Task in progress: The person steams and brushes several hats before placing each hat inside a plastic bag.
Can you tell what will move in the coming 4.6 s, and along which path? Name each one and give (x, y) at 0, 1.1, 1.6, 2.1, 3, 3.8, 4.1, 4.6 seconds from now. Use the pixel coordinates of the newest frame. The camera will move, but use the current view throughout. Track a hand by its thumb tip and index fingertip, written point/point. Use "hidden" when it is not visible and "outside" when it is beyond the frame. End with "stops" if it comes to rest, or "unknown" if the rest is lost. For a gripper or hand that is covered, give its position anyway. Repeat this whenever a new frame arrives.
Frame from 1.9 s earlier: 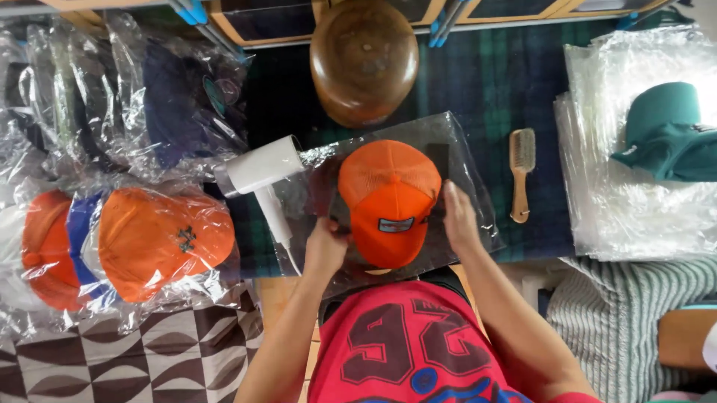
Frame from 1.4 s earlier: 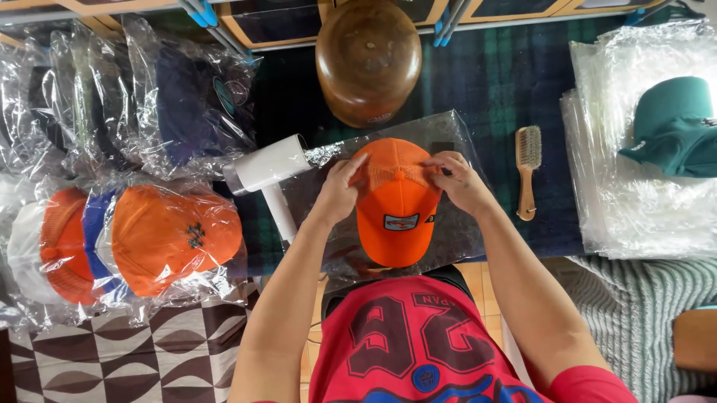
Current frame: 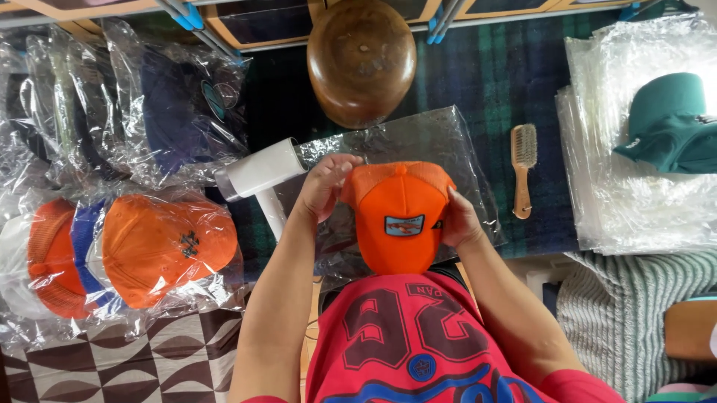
orange trucker cap with blue patch: (399, 213) (396, 211) (397, 216) (406, 223) (546, 179) (566, 169) (557, 167) (535, 193)
clear plastic bag: (392, 190) (392, 190) (392, 190) (392, 190) (392, 190) (407, 188) (406, 184) (399, 191)
left hand: (353, 168)/(358, 160) (345, 178)/(350, 176) (350, 172)/(357, 175) (384, 168)/(381, 174) (447, 187)/(449, 186) (471, 173)/(477, 177) (473, 180)/(480, 186) (467, 189)/(478, 189)
right hand: (451, 188)/(430, 186) (443, 170)/(432, 167) (443, 187)/(444, 180) (452, 207)/(437, 215) (565, 194)/(569, 184) (582, 198)/(581, 188) (568, 198)/(569, 194) (548, 217)/(548, 207)

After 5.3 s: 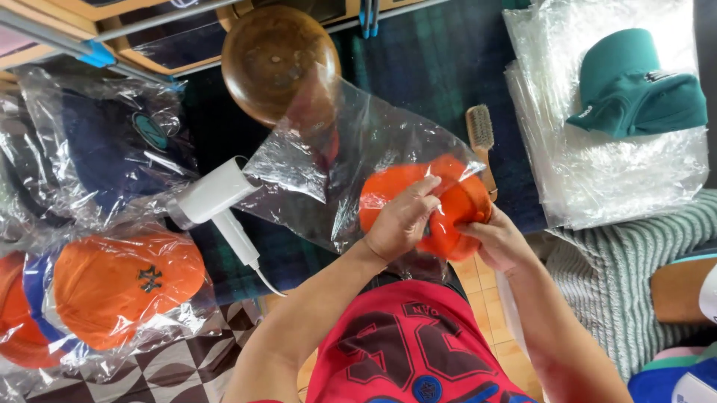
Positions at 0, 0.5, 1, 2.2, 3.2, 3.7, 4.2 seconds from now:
orange trucker cap with blue patch: (431, 204) (401, 179) (393, 166) (381, 182) (373, 170) (370, 176) (360, 189)
clear plastic bag: (358, 179) (361, 155) (410, 167) (404, 192) (404, 188) (418, 187) (420, 195)
left hand: (435, 206)/(438, 202) (467, 244)/(470, 235) (419, 241)/(425, 226) (398, 264)/(393, 269) (453, 243)/(461, 231) (308, 199)/(304, 185) (311, 228)/(300, 218)
right hand: (451, 234)/(452, 213) (428, 226)/(423, 205) (426, 205)/(418, 192) (399, 203)/(398, 172) (389, 192)/(386, 163) (393, 195)/(386, 167) (457, 194)/(448, 181)

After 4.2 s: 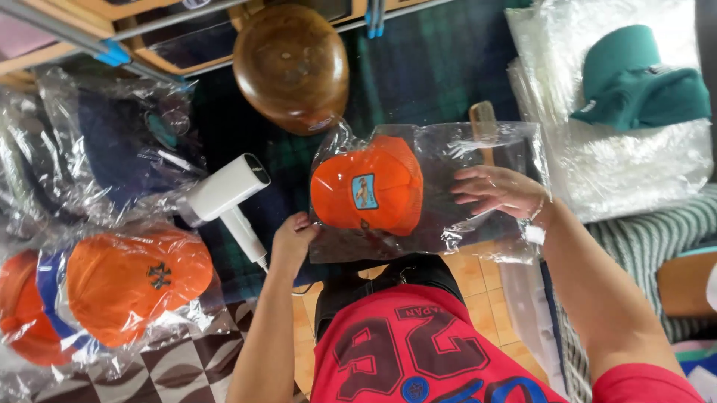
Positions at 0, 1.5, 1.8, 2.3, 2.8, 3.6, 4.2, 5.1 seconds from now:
orange trucker cap with blue patch: (369, 187) (354, 209) (359, 209) (364, 211) (382, 202) (376, 201) (380, 202) (388, 198)
clear plastic bag: (428, 193) (414, 205) (414, 204) (419, 204) (436, 188) (434, 188) (438, 185) (444, 180)
left hand: (320, 224)/(309, 216) (411, 133)/(412, 131) (404, 118)/(407, 116) (450, 117)/(445, 118) (457, 100)/(459, 100) (452, 101)/(451, 101) (456, 102)/(456, 102) (464, 98)/(464, 99)
right hand: (466, 189)/(456, 177) (514, 246)/(516, 239) (526, 248)/(525, 245) (521, 233)/(523, 228) (548, 212)/(554, 206) (518, 172)/(515, 173) (505, 142)/(510, 121) (504, 117)/(512, 87)

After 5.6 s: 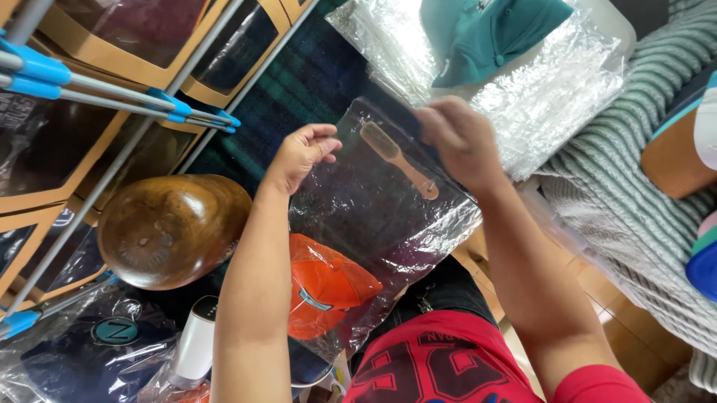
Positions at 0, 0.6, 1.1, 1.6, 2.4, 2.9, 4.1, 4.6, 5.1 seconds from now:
orange trucker cap with blue patch: (325, 287) (327, 291) (331, 288) (335, 288) (333, 291) (332, 286) (368, 255) (378, 288) (371, 290)
clear plastic bag: (372, 224) (379, 231) (379, 236) (381, 238) (374, 243) (373, 236) (333, 191) (353, 242) (362, 264)
left hand: (337, 145)/(336, 131) (352, 121)/(357, 113) (354, 118)/(359, 105) (348, 119)/(356, 115) (360, 139)/(355, 120) (335, 133)/(324, 108) (261, 254)/(273, 257) (286, 270)/(278, 250) (321, 302)/(313, 282)
right hand: (429, 112)/(429, 114) (494, 206)/(492, 205) (493, 218)/(498, 208) (499, 217)/(498, 215) (395, 169)/(403, 146) (487, 223)/(478, 221) (441, 169)/(445, 153) (428, 207)/(417, 186) (410, 251)/(404, 236)

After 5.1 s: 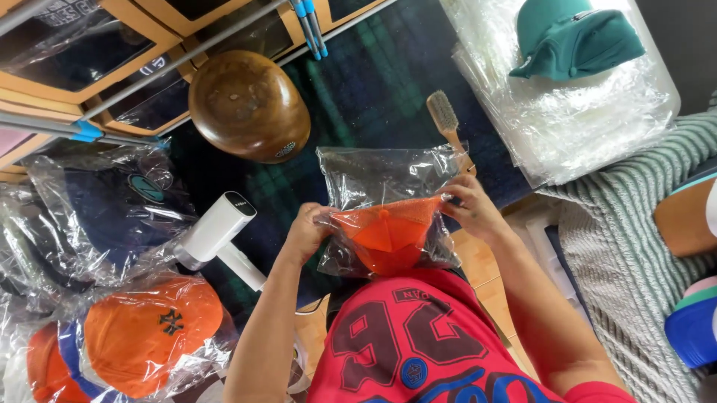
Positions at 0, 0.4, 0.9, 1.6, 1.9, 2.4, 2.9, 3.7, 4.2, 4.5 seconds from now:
orange trucker cap with blue patch: (389, 233) (395, 229) (381, 170) (378, 170) (378, 168) (379, 169) (380, 171) (385, 184) (244, 324) (192, 334)
clear plastic bag: (390, 207) (395, 225) (382, 177) (379, 171) (379, 169) (379, 170) (380, 171) (384, 188) (244, 329) (193, 339)
left hand: (340, 229)/(338, 210) (324, 208)/(322, 205) (323, 164)/(314, 151) (376, 179)/(341, 147) (377, 180)/(341, 149) (378, 178)/(344, 148) (379, 188)/(336, 161) (354, 183)/(316, 177) (229, 344)/(206, 345) (217, 356)/(199, 382)
right hand: (437, 209)/(437, 194) (463, 182)/(460, 185) (446, 139)/(443, 123) (379, 181)/(406, 135) (379, 183)/(406, 138) (380, 181)/(407, 138) (393, 179)/(422, 138) (408, 182)/(436, 154) (252, 312)/(236, 257) (212, 332)/(173, 285)

